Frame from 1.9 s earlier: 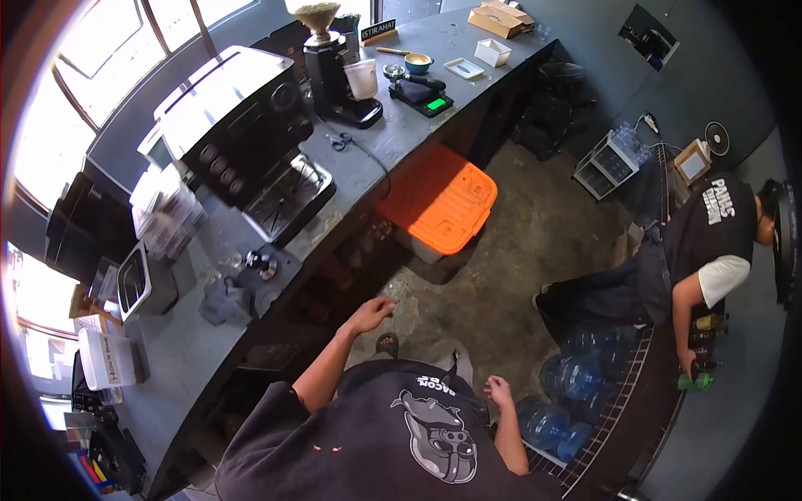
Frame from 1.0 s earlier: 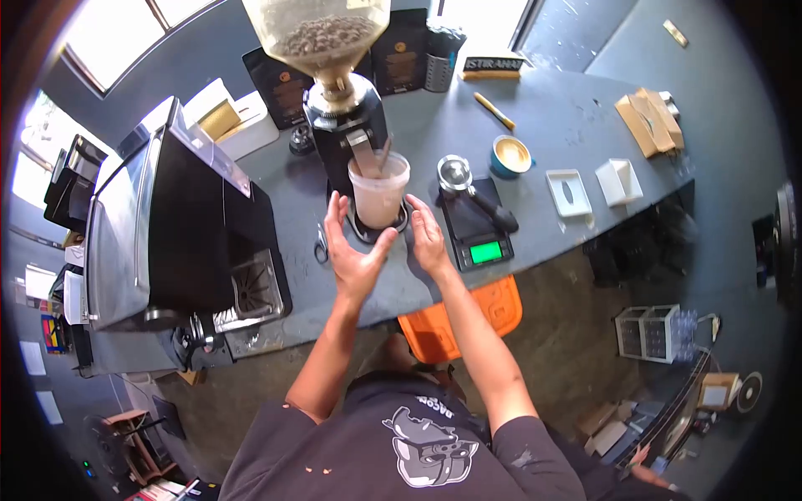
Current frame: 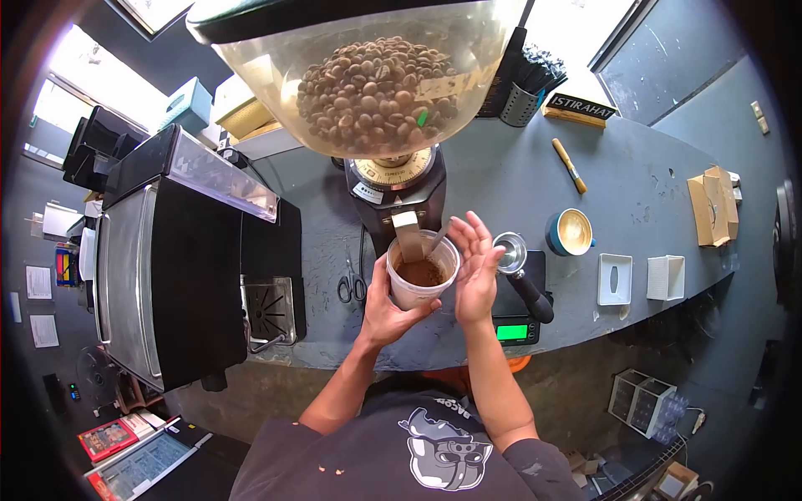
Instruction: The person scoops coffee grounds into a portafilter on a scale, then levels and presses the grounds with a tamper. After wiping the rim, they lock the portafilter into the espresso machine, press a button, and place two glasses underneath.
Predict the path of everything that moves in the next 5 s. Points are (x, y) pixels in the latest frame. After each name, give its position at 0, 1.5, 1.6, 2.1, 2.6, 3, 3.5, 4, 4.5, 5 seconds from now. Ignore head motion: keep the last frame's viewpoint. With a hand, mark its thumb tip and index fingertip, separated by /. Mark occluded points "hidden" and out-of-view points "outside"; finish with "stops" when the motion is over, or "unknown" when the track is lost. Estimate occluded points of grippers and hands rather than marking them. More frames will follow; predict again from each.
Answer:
right hand: (508, 245)/(465, 214) (475, 252)/(456, 216) (448, 258)/(439, 218) (478, 270)/(465, 213) (439, 289)/(435, 226) (466, 287)/(453, 222) (461, 278)/(444, 223) (468, 279)/(450, 223) (464, 277)/(438, 232) (465, 234)/(456, 210)

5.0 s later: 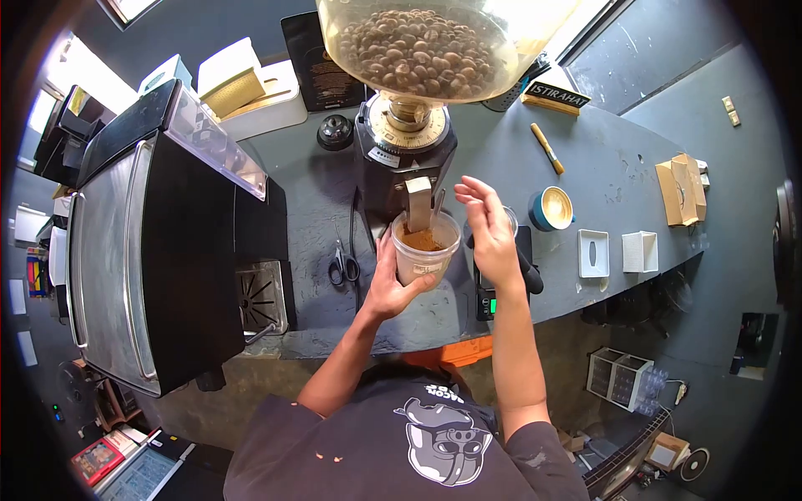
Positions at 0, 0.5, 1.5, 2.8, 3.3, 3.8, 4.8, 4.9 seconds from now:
translucent plastic cup: (425, 248) (425, 250) (421, 246) (416, 279) (489, 362) (524, 374) (495, 335) (499, 332)
metal spoon: (436, 210) (436, 220) hidden (424, 247) (512, 370) (544, 396) (508, 347) (511, 342)
left hand: (433, 280)/(408, 227) (439, 281)/(416, 230) (438, 277)/(406, 226) (442, 304)/(392, 265) (498, 369)/(477, 351) (526, 381)/(524, 353) (494, 340)/(488, 318) (497, 338)/(493, 315)
right hand: (474, 200)/(459, 180) (450, 213)/(445, 194) (467, 203)/(466, 184) (445, 267)/(445, 237) (516, 372)/(521, 365) (549, 403)/(553, 404) (519, 344)/(515, 339) (526, 337)/(519, 332)

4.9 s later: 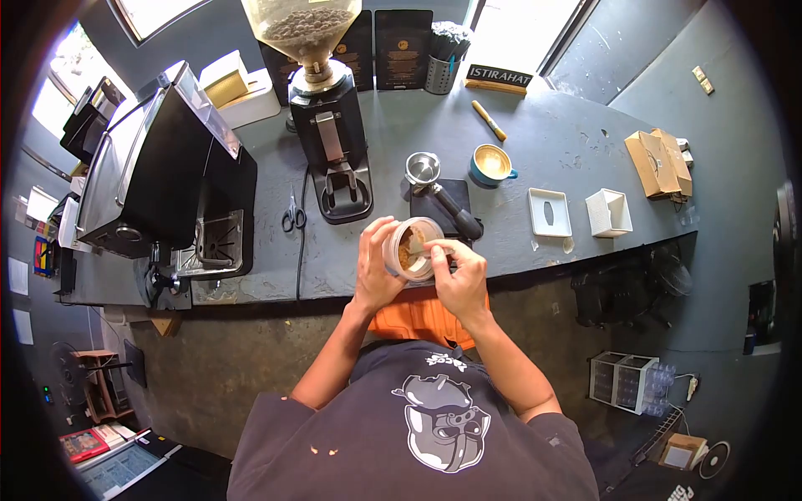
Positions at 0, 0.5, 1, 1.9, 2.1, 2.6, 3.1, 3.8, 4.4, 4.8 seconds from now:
translucent plastic cup: (412, 249) (403, 205) (399, 187) (389, 210) (388, 211) (389, 211) (404, 219) (404, 181) (392, 196) (394, 204)
metal spoon: (421, 254) (434, 208) (432, 179) (444, 165) (436, 167) (429, 184) (407, 223) (435, 181) (450, 160) (438, 167)
left hand: (418, 264)/(396, 222) (410, 230)/(385, 183) (406, 213)/(377, 167) (403, 233)/(367, 191) (403, 236)/(366, 192) (401, 234)/(367, 191) (410, 233)/(386, 192) (412, 205)/(383, 164) (404, 220)/(370, 180) (407, 229)/(375, 187)
right hand: (436, 248)/(429, 246) (450, 200)/(438, 200) (452, 171)/(442, 170) (460, 168)/(457, 163) (450, 177)/(448, 166) (458, 195)/(453, 185) (419, 233)/(415, 223) (458, 176)/(447, 175) (470, 160)/(463, 156) (450, 179)/(446, 165)

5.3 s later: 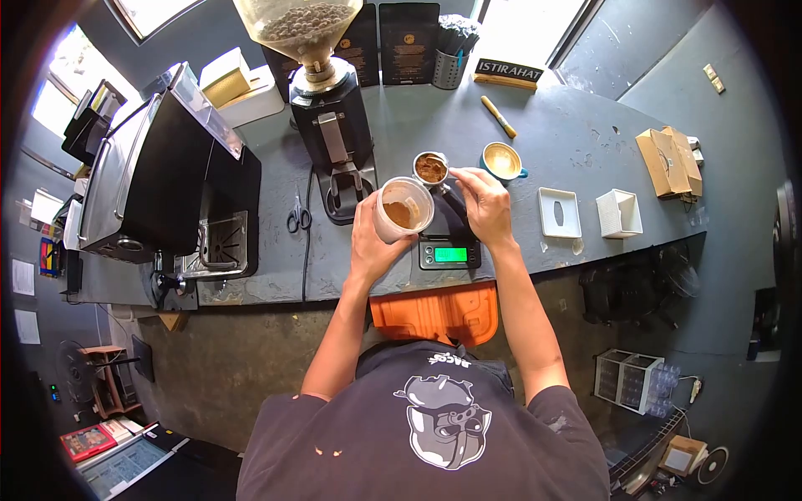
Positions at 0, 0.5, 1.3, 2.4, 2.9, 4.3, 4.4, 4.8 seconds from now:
translucent plastic cup: (403, 208) (399, 208) (414, 209) (395, 202) (399, 204) (424, 214) (424, 213) (414, 201)
metal spoon: (446, 168) (451, 167) (425, 212) (445, 167) (450, 166) (428, 221) (431, 214) (447, 195)
left hand: (415, 236)/(383, 191) (412, 233)/(379, 189) (419, 231)/(393, 187) (408, 226)/(376, 187) (413, 228)/(380, 190) (427, 233)/(406, 189) (427, 232)/(406, 188) (423, 223)/(394, 180)
right hand: (459, 182)/(454, 171) (468, 179)/(462, 167) (437, 215)/(429, 212) (460, 180)/(455, 169) (465, 184)/(460, 173) (444, 221)/(437, 215) (451, 215)/(444, 213) (467, 191)/(458, 188)

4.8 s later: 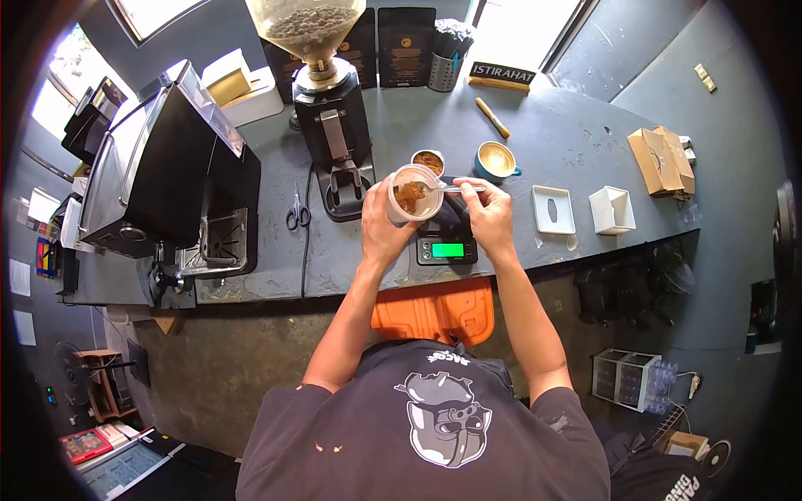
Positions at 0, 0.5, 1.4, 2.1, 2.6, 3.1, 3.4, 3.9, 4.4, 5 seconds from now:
translucent plastic cup: (412, 195) (400, 189) (393, 198) (394, 199) (410, 204) (410, 203) (413, 201) (405, 198) (397, 202) (414, 206)
metal spoon: (445, 189) (456, 161) (447, 162) (447, 163) (413, 205) (437, 194) (443, 192) (463, 167) (446, 156) (421, 195)
left hand: (421, 218)/(393, 175) (409, 215)/(379, 174) (403, 223)/(374, 183) (403, 224)/(374, 182) (414, 224)/(392, 179) (413, 224)/(392, 182) (417, 223)/(394, 179) (414, 223)/(386, 181) (407, 227)/(380, 184) (421, 228)/(397, 185)
right hand: (463, 185)/(455, 182) (480, 159)/(472, 156) (460, 174)/(456, 165) (464, 171)/(461, 161) (429, 216)/(424, 209) (457, 187)/(450, 186) (466, 186)/(457, 186) (490, 166)/(479, 163) (463, 170)/(461, 160) (445, 204)/(436, 196)

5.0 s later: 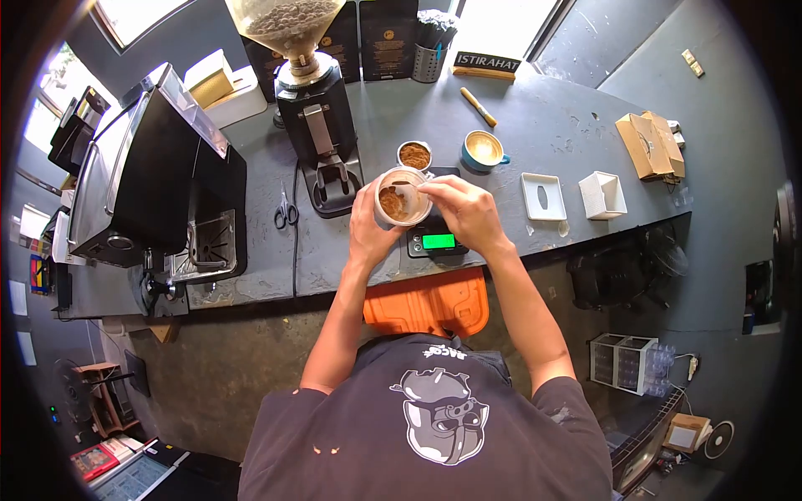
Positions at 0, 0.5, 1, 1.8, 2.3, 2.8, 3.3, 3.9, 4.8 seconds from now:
translucent plastic cup: (402, 198) (402, 200) (394, 198) (398, 182) (388, 183) (381, 178) (377, 193) (396, 195) (385, 190)
metal spoon: (409, 187) (409, 197) (402, 186) (407, 188) (415, 183) (438, 155) (430, 154) (395, 185) (394, 182)
left hand: (411, 220)/(384, 177) (405, 219)/(382, 175) (395, 207)/(374, 170) (395, 199)/(376, 157) (390, 205)/(363, 164) (388, 201)/(355, 164) (383, 209)/(355, 170) (399, 205)/(374, 165) (392, 198)/(360, 164)
right hand: (434, 195)/(424, 187) (427, 192)/(420, 190) (423, 212)/(410, 197) (424, 188)/(412, 183) (440, 180)/(428, 177) (466, 157)/(455, 153) (446, 169)/(440, 156) (423, 209)/(410, 196) (416, 212)/(404, 185)

